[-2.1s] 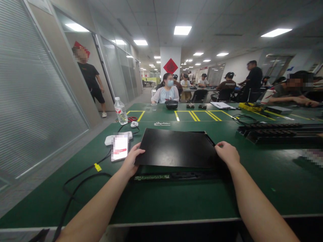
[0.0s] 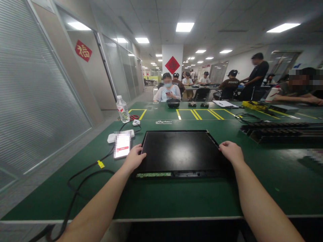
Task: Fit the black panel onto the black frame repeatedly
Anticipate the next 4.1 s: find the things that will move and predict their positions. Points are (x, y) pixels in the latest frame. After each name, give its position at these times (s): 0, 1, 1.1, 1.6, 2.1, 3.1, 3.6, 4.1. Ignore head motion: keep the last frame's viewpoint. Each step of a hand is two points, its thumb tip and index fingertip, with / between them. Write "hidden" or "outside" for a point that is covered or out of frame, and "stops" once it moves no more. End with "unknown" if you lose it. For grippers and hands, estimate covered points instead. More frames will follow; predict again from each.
left hand: (147, 154)/(147, 152) (145, 152)/(145, 150) (145, 153)/(145, 150) (146, 153)/(146, 150) (147, 154)/(147, 149) (140, 154)/(144, 149) (139, 154)/(144, 150) (138, 151)/(144, 147)

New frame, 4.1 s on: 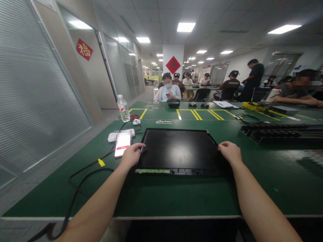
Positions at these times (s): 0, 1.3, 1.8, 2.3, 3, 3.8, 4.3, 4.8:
flat black rectangular panel: (178, 148) (177, 145) (178, 144) (178, 146) (177, 146) (177, 143) stops
left hand: (139, 150)/(144, 146) (145, 144)/(140, 138) (144, 143)/(143, 140) (143, 150)/(144, 142) (144, 148)/(144, 141) (147, 143)/(144, 139) stops

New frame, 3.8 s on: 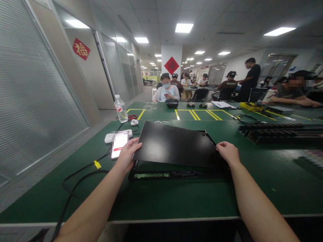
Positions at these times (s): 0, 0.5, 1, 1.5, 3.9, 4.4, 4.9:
flat black rectangular panel: (175, 144) (176, 143) (175, 141) (177, 137) hidden (231, 136) (231, 136)
left hand: (144, 144)/(141, 139) (145, 144)/(141, 138) (144, 143)/(141, 137) (136, 141)/(136, 135) (151, 160)/(153, 155) stops

